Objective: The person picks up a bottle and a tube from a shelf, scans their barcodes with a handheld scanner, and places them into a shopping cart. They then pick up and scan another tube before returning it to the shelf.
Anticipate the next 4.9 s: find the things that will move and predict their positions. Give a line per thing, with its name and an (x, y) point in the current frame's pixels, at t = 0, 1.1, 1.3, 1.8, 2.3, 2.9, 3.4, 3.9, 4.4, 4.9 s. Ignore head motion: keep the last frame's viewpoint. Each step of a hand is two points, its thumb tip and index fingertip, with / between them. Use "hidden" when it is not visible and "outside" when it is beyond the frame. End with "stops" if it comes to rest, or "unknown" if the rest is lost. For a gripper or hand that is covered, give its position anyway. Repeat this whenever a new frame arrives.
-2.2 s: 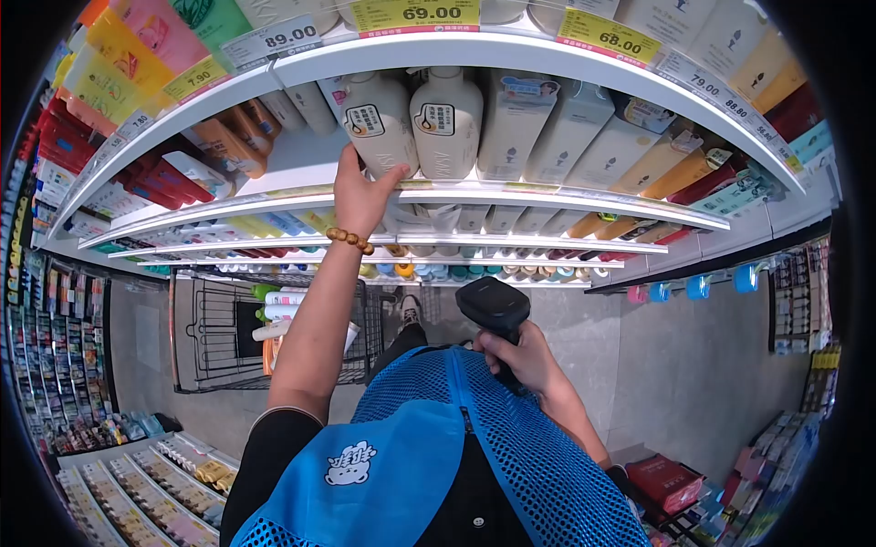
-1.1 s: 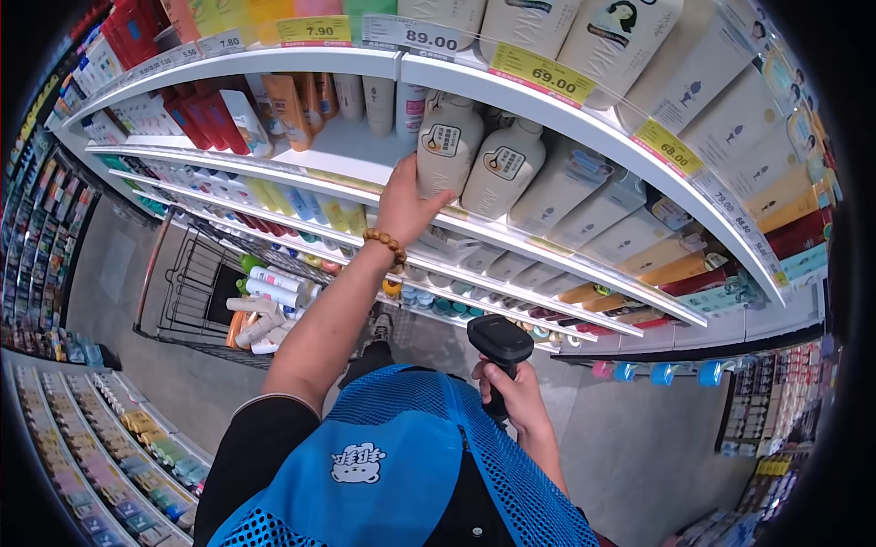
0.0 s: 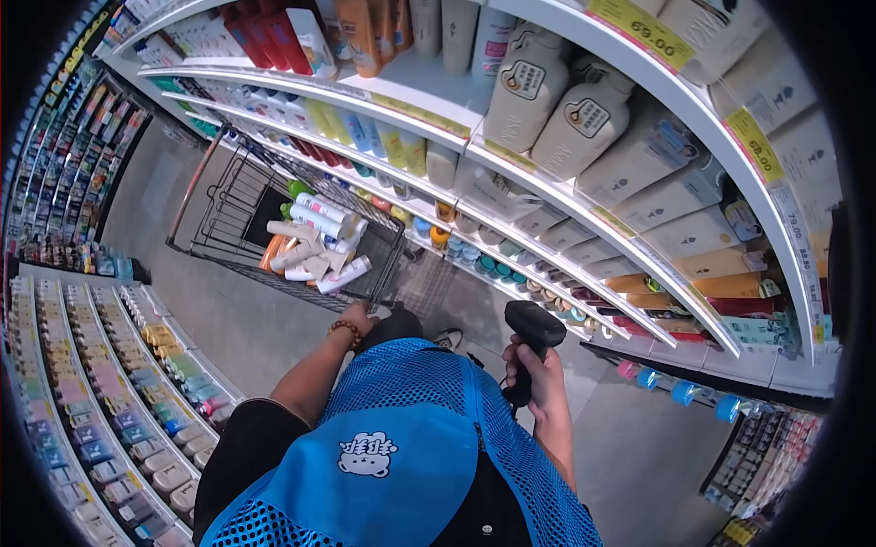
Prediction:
black handheld barcode scanner: (534, 328) (308, 272) (293, 272) (289, 272) (336, 253) (370, 239) (353, 241) (332, 268) (320, 270) (326, 258)
white cylindrical bottle with pink label: (316, 222) (316, 222) (316, 222) (316, 222) (316, 222) (316, 222) (316, 222) (295, 202) (296, 206) (274, 185)
wire shopping cart: (290, 226) (257, 220) (254, 220) (255, 214) (262, 208) (262, 199) stops
left hand: (377, 322)/(368, 309) (275, 290)/(273, 278) (275, 293)/(273, 288) (269, 285)/(263, 284) (257, 277)/(252, 269) (291, 284)/(287, 282) (283, 244)/(285, 235) (296, 210)/(305, 201) (305, 208)/(307, 204) (275, 194)/(276, 178)
right hand: (519, 348)/(514, 339) (295, 288)/(304, 285) (278, 291)/(289, 289) (275, 289)/(285, 287) (321, 269)/(328, 270) (357, 253)/(361, 257) (337, 252)/(346, 261) (311, 271)/(320, 287) (298, 274)/(308, 291) (305, 268)/(317, 280)

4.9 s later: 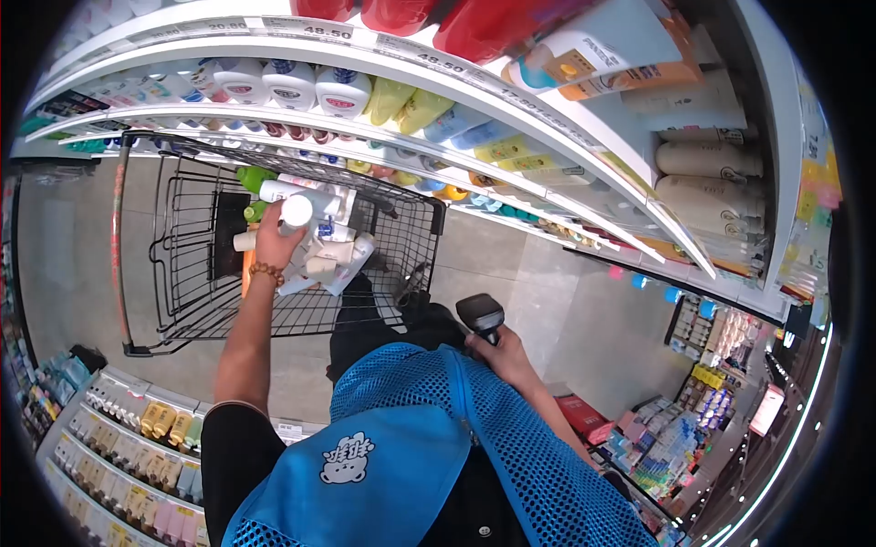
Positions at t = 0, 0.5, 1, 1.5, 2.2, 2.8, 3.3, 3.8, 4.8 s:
black handheld barcode scanner: (480, 315) (524, 304) (611, 350) (614, 363) (563, 401) (631, 388) (648, 397) (645, 388) (641, 365)
white cylindrical bottle with pink label: (294, 216) (458, 337) (658, 368) (661, 364) (602, 416) (680, 405) (717, 394) (720, 374) (723, 346)
left hand: (303, 230)/(290, 203) (320, 261)/(366, 216) (551, 297)/(564, 251) (611, 283)/(605, 273) (542, 319)/(539, 303) (655, 335)/(654, 317) (714, 348)/(708, 312) (710, 314)/(695, 286) (699, 279)/(695, 251)
right hand: (470, 339)/(477, 340) (514, 339)/(512, 328) (606, 383)/(590, 370) (600, 393)/(594, 374) (546, 434)/(548, 404) (620, 415)/(611, 396) (635, 421)/(634, 410) (627, 416)/(634, 404) (624, 392)/(624, 380)

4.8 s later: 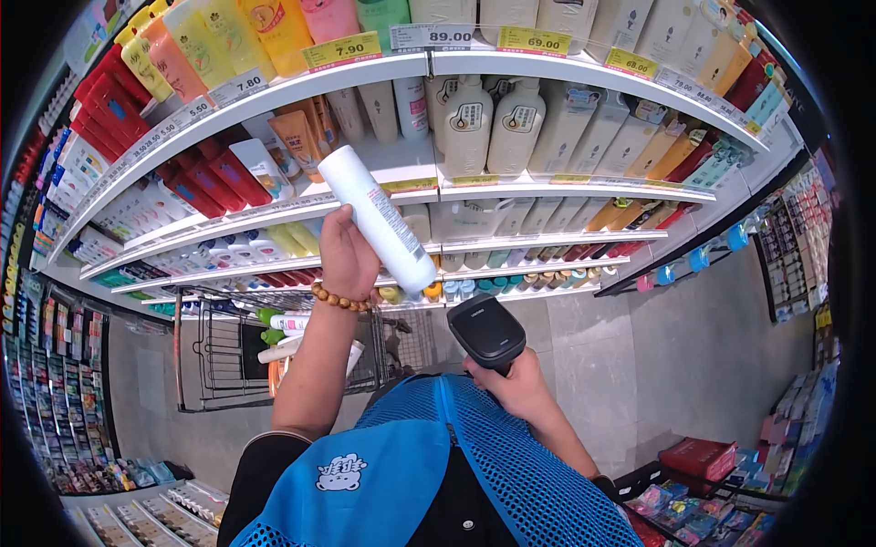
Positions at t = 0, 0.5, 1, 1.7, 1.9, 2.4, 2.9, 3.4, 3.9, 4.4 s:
black handheld barcode scanner: (486, 332) (498, 344) (502, 354) (495, 355) (493, 355) (492, 356) (490, 354) (490, 352) stops
white cylindrical bottle with pink label: (378, 220) (373, 142) (404, 122) (411, 116) stops
left hand: (347, 204)/(371, 188) (355, 123)/(355, 121) (414, 116)/(389, 98) (423, 154)/(404, 138) (427, 151)/(408, 136) stops
right hand: (469, 372)/(470, 359) (479, 379)/(482, 372) (481, 386)/(486, 380) (477, 388)/(482, 381) (475, 388)/(480, 381) (473, 388)/(478, 382) (472, 383)/(476, 380) (475, 383)/(475, 380) (474, 378)/(476, 375) (472, 376)/(476, 375)

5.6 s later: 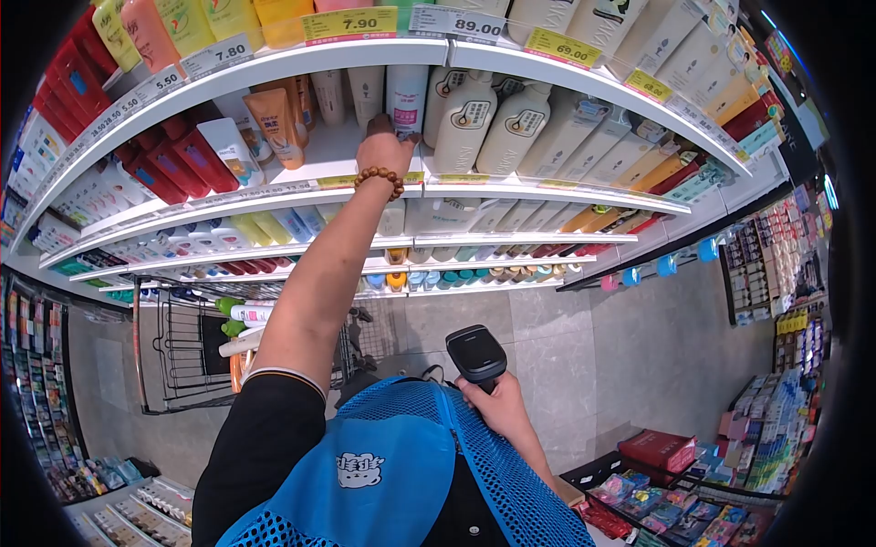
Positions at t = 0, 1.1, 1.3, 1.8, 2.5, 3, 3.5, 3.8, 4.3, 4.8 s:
black handheld barcode scanner: (475, 356) (466, 358) (451, 354) (411, 349) (354, 334) (334, 333) (320, 324) (322, 297) (441, 313) (513, 335)
white cylindrical bottle with pink label: (252, 313) (252, 313) (252, 313) (252, 313) (252, 313) (263, 316) (248, 326) (269, 322) (367, 370) (424, 350)
left hand: (416, 139)/(389, 128) (412, 151)/(387, 129) (378, 227)/(366, 210) (292, 355)/(292, 362) (259, 320)/(247, 323) (268, 304)/(263, 326) (243, 325)/(256, 323) (260, 329)/(283, 328) (350, 375)/(381, 362) (418, 325)/(444, 349)
right hand: (460, 387)/(462, 379) (453, 389)/(455, 383) (441, 387)/(443, 377) (409, 383)/(413, 376) (346, 363)/(355, 361) (323, 354)/(332, 359) (312, 351)/(320, 353) (313, 325)/(316, 325) (426, 326)/(423, 323) (510, 342)/(484, 332)

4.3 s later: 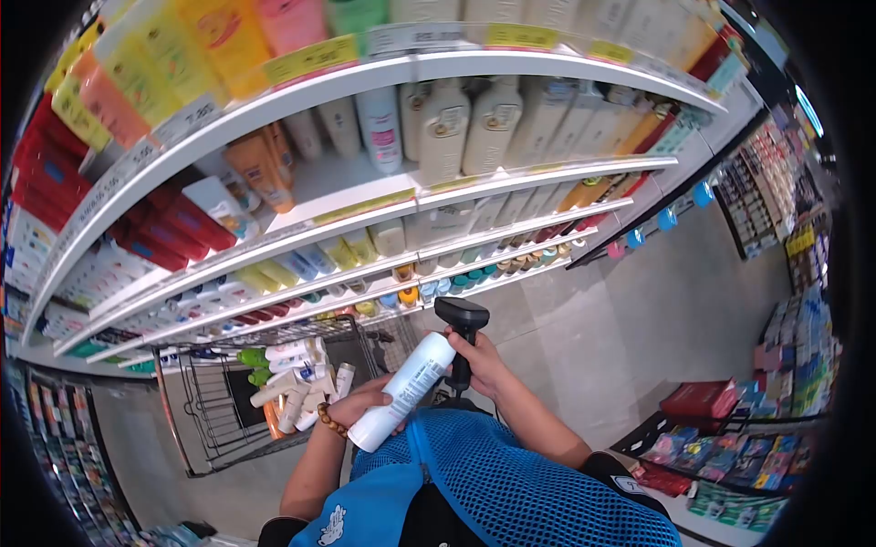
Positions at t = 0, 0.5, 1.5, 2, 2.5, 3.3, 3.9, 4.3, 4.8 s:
black handheld barcode scanner: (461, 320) (535, 325) (474, 379) (449, 418) (456, 416) (478, 385) (509, 357) (510, 351) (513, 361)
white cylindrical bottle with pink label: (402, 391) (460, 362) (337, 329) (359, 332) (361, 336) (367, 344) (436, 371) (402, 280) (369, 155)
left hand: (387, 399)/(414, 380) (443, 338)/(472, 354) (343, 338)/(353, 297) (366, 350)/(379, 308) (373, 355)/(380, 312) (374, 359)/(384, 317) (397, 380)/(414, 318) (406, 300)/(388, 264) (384, 174)/(362, 146)
right hand: (450, 336)/(446, 333) (534, 333)/(507, 329) (460, 423)/(459, 410) (456, 458)/(451, 430) (460, 457)/(458, 436) (457, 433)/(461, 412) (513, 377)/(485, 362) (502, 364)/(488, 360) (502, 376)/(493, 372)

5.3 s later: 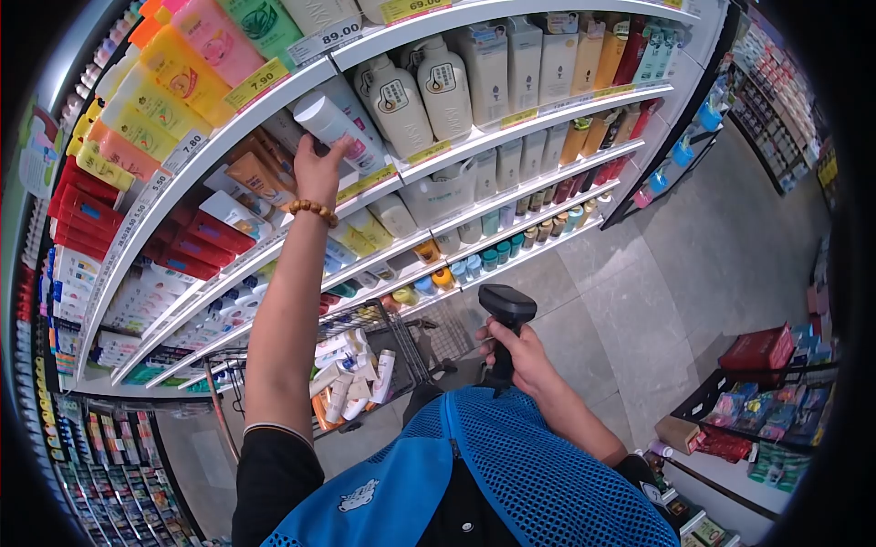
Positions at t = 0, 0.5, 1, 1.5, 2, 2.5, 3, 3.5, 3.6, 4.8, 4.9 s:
black handheld barcode scanner: (506, 309) (509, 308) (506, 308) (505, 307) (504, 307) (505, 309) (506, 308) (474, 303) (460, 305) (444, 331) (431, 335)
wire shopping cart: (318, 376) (318, 376) (318, 376) (318, 376) (318, 376) (318, 376) (318, 376) (318, 376) (294, 381) (314, 383) (314, 383)
left hand: (348, 140)/(331, 132) (351, 134)/(341, 133) (359, 133)/(342, 133) (375, 162)/(356, 158) (376, 165)/(355, 158) (375, 164)/(357, 158) (380, 225)/(359, 204) (414, 408)/(406, 396) (409, 400)/(401, 392) (329, 399)/(331, 399) (324, 400)/(326, 399)
right hand: (494, 326)/(488, 324) (495, 325)/(489, 325) (494, 325)/(488, 324) (494, 324)/(488, 325) (493, 323)/(486, 323) (494, 324)/(487, 323) (498, 322)/(491, 323) (472, 314)/(466, 319) (457, 317)/(452, 322) (435, 341)/(444, 343) (422, 348)/(433, 349)

